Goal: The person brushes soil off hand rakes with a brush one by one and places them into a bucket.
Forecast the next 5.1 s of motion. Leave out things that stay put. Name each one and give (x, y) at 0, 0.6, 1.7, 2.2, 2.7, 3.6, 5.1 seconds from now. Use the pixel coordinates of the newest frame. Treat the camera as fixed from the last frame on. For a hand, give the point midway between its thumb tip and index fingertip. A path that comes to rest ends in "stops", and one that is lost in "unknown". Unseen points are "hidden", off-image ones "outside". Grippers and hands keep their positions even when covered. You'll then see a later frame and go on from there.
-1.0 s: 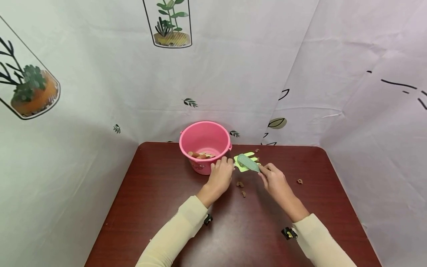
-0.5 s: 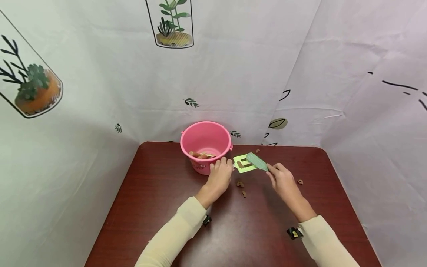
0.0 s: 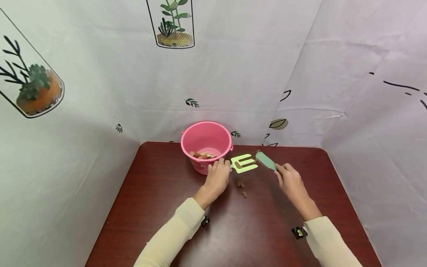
mint green brush: (269, 162) (264, 158) (254, 166) (255, 165) (257, 165) (266, 164) (255, 164)
right hand: (274, 169) (269, 165) (260, 171) (261, 170) (263, 170) (272, 170) (261, 170)

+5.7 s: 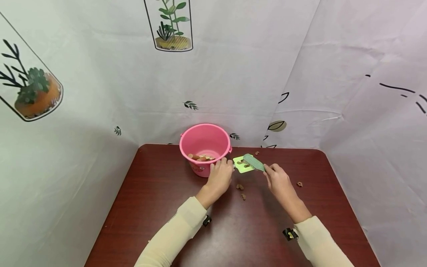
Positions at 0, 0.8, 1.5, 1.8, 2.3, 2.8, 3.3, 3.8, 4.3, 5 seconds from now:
mint green brush: (257, 164) (265, 160) (252, 167) (254, 166) (263, 163) (264, 160) (250, 167) (260, 164) (267, 163) (254, 163)
right hand: (263, 170) (271, 167) (257, 173) (260, 171) (269, 169) (270, 167) (255, 173) (265, 170) (273, 170) (259, 169)

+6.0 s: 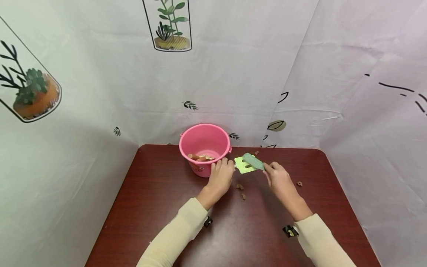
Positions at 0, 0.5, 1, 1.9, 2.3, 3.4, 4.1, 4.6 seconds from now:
mint green brush: (257, 163) (263, 163) (273, 162) (272, 157) (272, 156) (251, 166) (259, 161) (262, 160)
right hand: (262, 169) (269, 169) (280, 168) (279, 164) (278, 164) (257, 172) (264, 167) (268, 166)

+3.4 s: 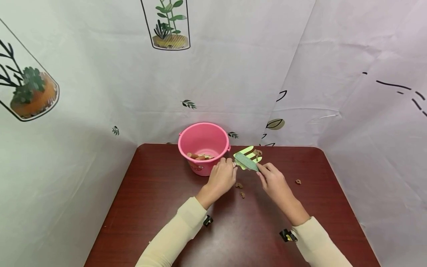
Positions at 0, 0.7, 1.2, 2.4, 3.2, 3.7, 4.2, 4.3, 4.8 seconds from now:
mint green brush: (250, 164) (258, 160) (260, 159) (247, 165) (256, 160) (267, 160) (257, 162) (254, 162) (248, 164)
right hand: (255, 170) (263, 166) (267, 165) (253, 170) (262, 166) (273, 167) (263, 168) (260, 169) (254, 170)

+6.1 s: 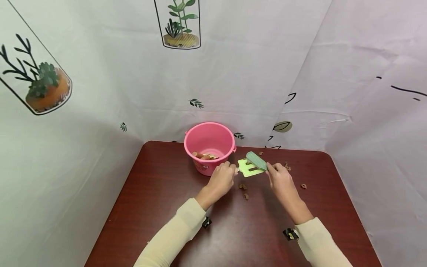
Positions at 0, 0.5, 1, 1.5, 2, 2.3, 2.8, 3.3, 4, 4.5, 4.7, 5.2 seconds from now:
light green hand rake: (244, 168) (242, 168) (243, 168) (244, 169) (245, 169) (243, 168) (242, 168) (245, 168) (245, 169) (239, 166) (238, 163) (225, 150)
mint green brush: (260, 162) (269, 161) (254, 166) (253, 166) (262, 163) (267, 161) (271, 159) (257, 166) (266, 162) (275, 161) (276, 162) (279, 165)
left hand: (233, 174) (231, 174) (232, 173) (233, 174) (233, 175) (232, 175) (231, 174) (235, 174) (233, 175) (228, 172) (226, 169) (214, 158)
right hand: (265, 170) (274, 167) (260, 173) (258, 173) (267, 170) (273, 168) (277, 167) (261, 173) (272, 169) (281, 169) (282, 169) (284, 173)

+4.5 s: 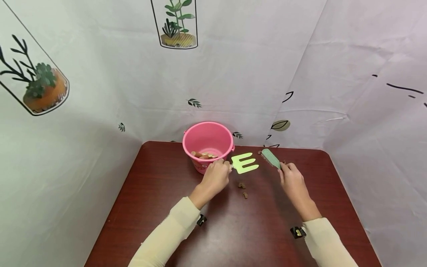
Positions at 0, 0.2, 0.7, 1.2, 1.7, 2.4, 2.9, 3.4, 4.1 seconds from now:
light green hand rake: (238, 165) (236, 162) (224, 149) (210, 141) (204, 142) (210, 149) (211, 154) stops
mint green brush: (274, 160) (275, 161) (277, 164) (280, 168) (280, 173) (276, 179) (275, 182) stops
left hand: (226, 171) (224, 168) (212, 158) (199, 151) (194, 151) (204, 154) stops
right hand: (279, 168) (280, 168) (282, 171) (286, 175) (286, 181) (281, 186) (280, 189) stops

